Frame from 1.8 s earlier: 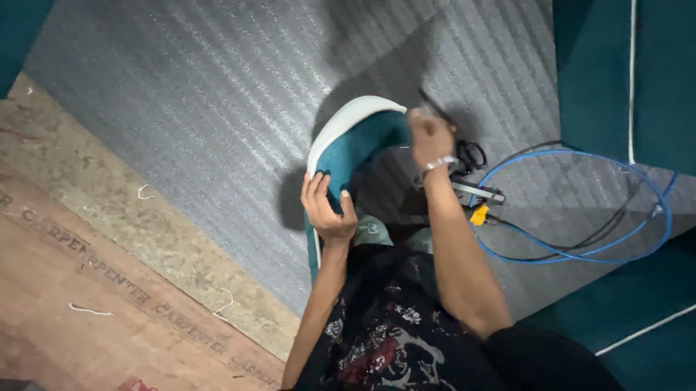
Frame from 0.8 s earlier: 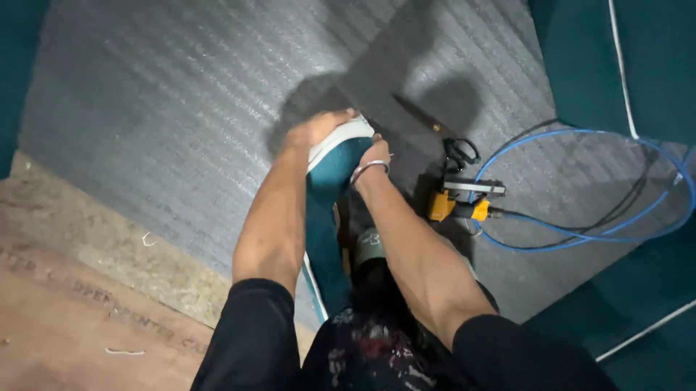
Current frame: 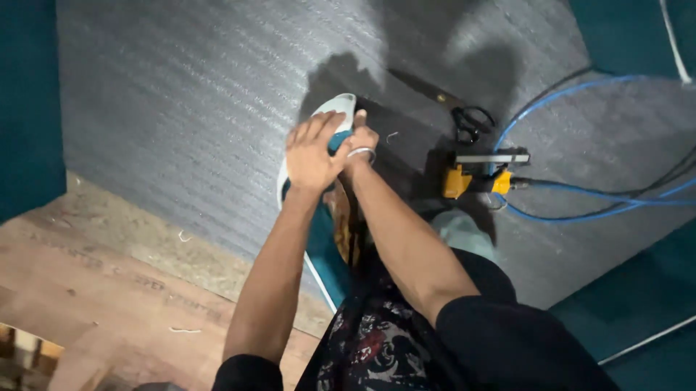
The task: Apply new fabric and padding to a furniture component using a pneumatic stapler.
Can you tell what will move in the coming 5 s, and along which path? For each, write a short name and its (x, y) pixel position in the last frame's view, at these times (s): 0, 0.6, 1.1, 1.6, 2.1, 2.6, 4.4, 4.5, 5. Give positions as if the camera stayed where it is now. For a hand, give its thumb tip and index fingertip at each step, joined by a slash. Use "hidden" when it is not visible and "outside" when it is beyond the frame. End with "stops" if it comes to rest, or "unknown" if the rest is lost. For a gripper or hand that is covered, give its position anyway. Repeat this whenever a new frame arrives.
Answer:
teal and white upholstered furniture panel: (326, 217) (326, 226) (323, 236) (321, 233) (312, 258) (310, 266) (328, 240) (328, 240) (327, 265)
yellow pneumatic stapler: (481, 176) (481, 176) (481, 176) (469, 214) (390, 196) (358, 189) (437, 211) stops
left hand: (350, 142)/(341, 116) (349, 148)/(340, 130) (341, 151)/(336, 130) (327, 159)/(323, 137) (324, 155)/(317, 135) (318, 160)/(315, 135) (335, 149)/(353, 139) (338, 157)/(356, 144) (339, 194)/(318, 162)
right hand: (360, 112)/(348, 129) (336, 157)/(339, 154) (327, 158)/(324, 160) (440, 225)/(455, 213) (392, 211)/(397, 187) (356, 196)/(358, 175) (341, 168)/(352, 165) (344, 163)/(353, 162) (349, 160)/(355, 162)

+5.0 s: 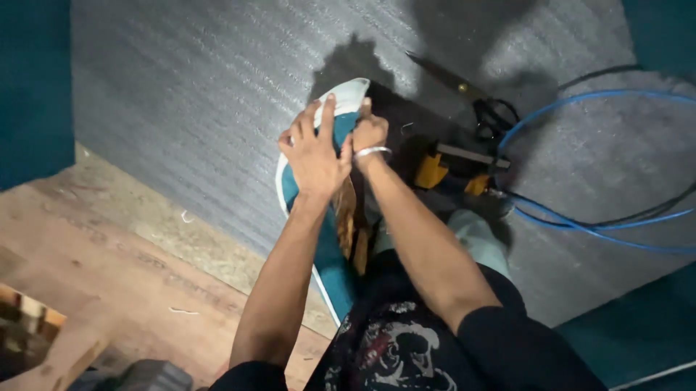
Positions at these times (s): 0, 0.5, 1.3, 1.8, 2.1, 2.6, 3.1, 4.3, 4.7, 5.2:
teal and white upholstered furniture panel: (335, 217) (339, 214) (338, 229) (323, 218) (326, 221) (298, 213) (311, 229) (272, 238) (85, 271) (184, 217)
yellow pneumatic stapler: (457, 171) (458, 171) (392, 172) (428, 159) (387, 166) (448, 153) (540, 220) hidden hidden hidden
left hand: (352, 137)/(331, 97) (348, 134)/(330, 96) (341, 148)/(334, 100) (325, 133)/(298, 96) (336, 144)/(302, 100) (275, 235)/(239, 218) (340, 317)/(304, 321) outside/(217, 385) (122, 322)/(51, 340) (193, 315)/(212, 270)
right hand: (363, 109)/(369, 111) (448, 190)/(454, 177) (390, 189)/(387, 174) (427, 183)/(431, 172) (389, 184)/(391, 165) (463, 179)/(467, 144) (526, 225)/(549, 213) (234, 71)/(244, 61) unknown

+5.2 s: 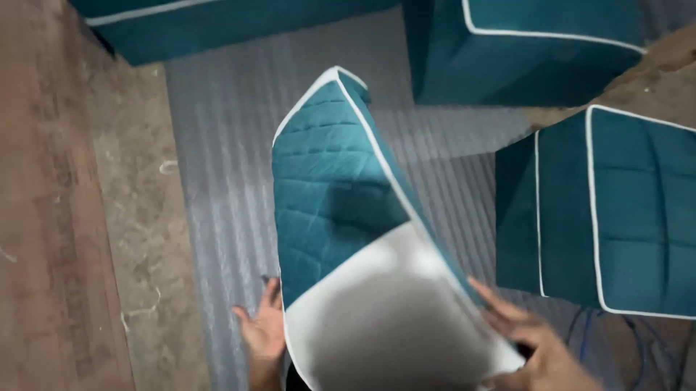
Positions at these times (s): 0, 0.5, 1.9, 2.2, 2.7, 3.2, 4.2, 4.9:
teal and white upholstered furniture panel: (364, 239) (315, 239) (338, 245) (349, 248) (345, 250) (354, 235) (334, 229) (329, 233)
yellow pneumatic stapler: hidden (432, 343) hidden hidden hidden hidden outside (468, 382)
left hand: (237, 305)/(287, 280) (298, 264)/(311, 265) (308, 242)/(314, 241) (326, 246)/(320, 236) (340, 258)/(321, 245) (378, 253)/(384, 249) (337, 258)/(344, 255) (344, 265)/(353, 261)
right hand: (497, 372)/(476, 329) (411, 386)/(383, 348) (355, 245)/(344, 251) (352, 255)/(354, 259) (350, 263)/(359, 265) (356, 237)/(358, 251) outside outside

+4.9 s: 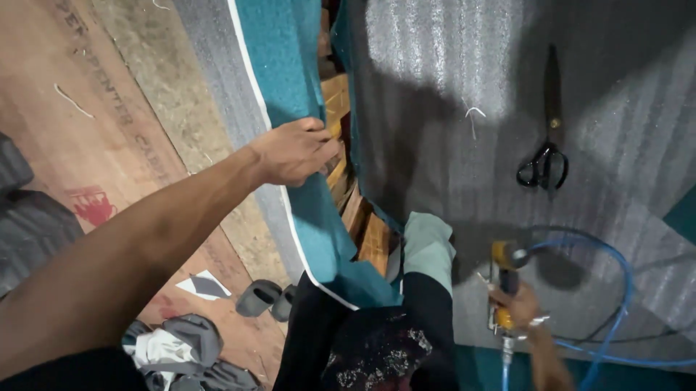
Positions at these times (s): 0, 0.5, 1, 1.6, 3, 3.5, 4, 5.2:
teal and white upholstered furniture panel: (304, 114) (302, 108) (294, 104) (361, 137) (342, 137) (324, 137) (317, 141) (304, 136)
yellow pneumatic stapler: (505, 285) (367, 196) (361, 179) (381, 164) (381, 164) (381, 164) (442, 132) (367, 227)
left hand: (315, 170)/(330, 163) (306, 192)/(335, 145) (298, 195)/(354, 120) (292, 188)/(278, 173) (307, 177)/(297, 146) (319, 220)/(327, 208) (324, 217)/(339, 199) (323, 230)/(364, 178)
right hand: (490, 287)/(496, 285) (398, 201)/(373, 204) (396, 182)/(364, 184) (385, 179)/(371, 187) (366, 176)/(382, 184) (355, 171)/(355, 175) (438, 165)/(453, 146) (391, 233)/(363, 229)

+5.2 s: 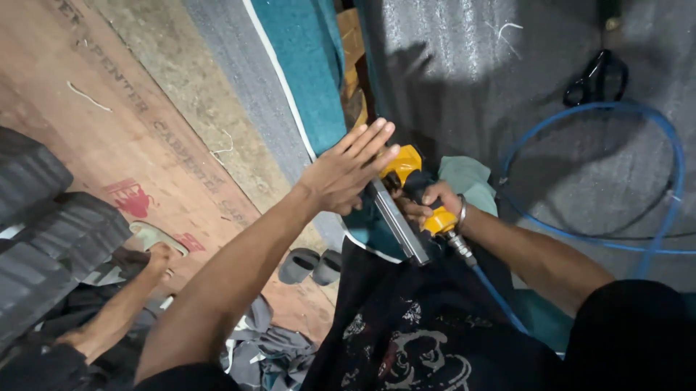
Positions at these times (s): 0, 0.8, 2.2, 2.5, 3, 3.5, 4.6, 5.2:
teal and white upholstered furniture panel: (324, 109) (338, 117) (320, 148) (323, 136) (313, 135) (303, 124) (293, 133) (290, 145)
yellow pneumatic stapler: (408, 195) (431, 105) (512, 43) (512, 43) (512, 43) (512, 43) (399, 184) (385, 193)
left hand: (360, 206)/(397, 145) (372, 173)/(295, 132) (319, 192)/(329, 175) (317, 167)/(327, 157) (318, 193)/(289, 175) (314, 162)/(280, 140) (348, 186)/(311, 167) (344, 187)/(321, 178)
right hand: (429, 197)/(398, 198) (433, 122)/(432, 109) (365, 167)/(364, 173) (357, 111)/(360, 130) (377, 125)/(384, 140) (338, 116)/(343, 125) (403, 184)/(402, 199) (387, 187)/(366, 194)

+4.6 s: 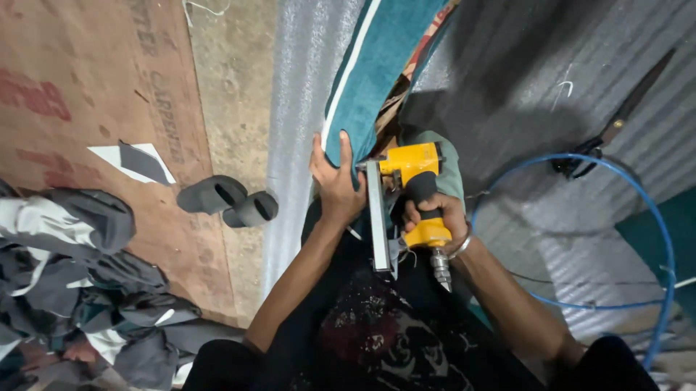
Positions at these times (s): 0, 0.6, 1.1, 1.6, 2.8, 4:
teal and white upholstered furniture panel: (372, 87) (362, 98) (362, 105) (363, 113) (354, 77) (366, 83)
yellow pneumatic stapler: (411, 198) (412, 204) (422, 192) (508, 109) (508, 92) (508, 92)
left hand: (359, 173)/(342, 133) (360, 174)/(342, 151) (365, 182)/(348, 155) (375, 186)/(349, 158) (320, 135)/(321, 114) (329, 135)/(323, 113)
right hand: (427, 202)/(417, 216) (425, 200)/(387, 194) (440, 186)/(405, 193) (483, 139)/(500, 121) (396, 133)/(395, 135) (383, 134)/(401, 127)

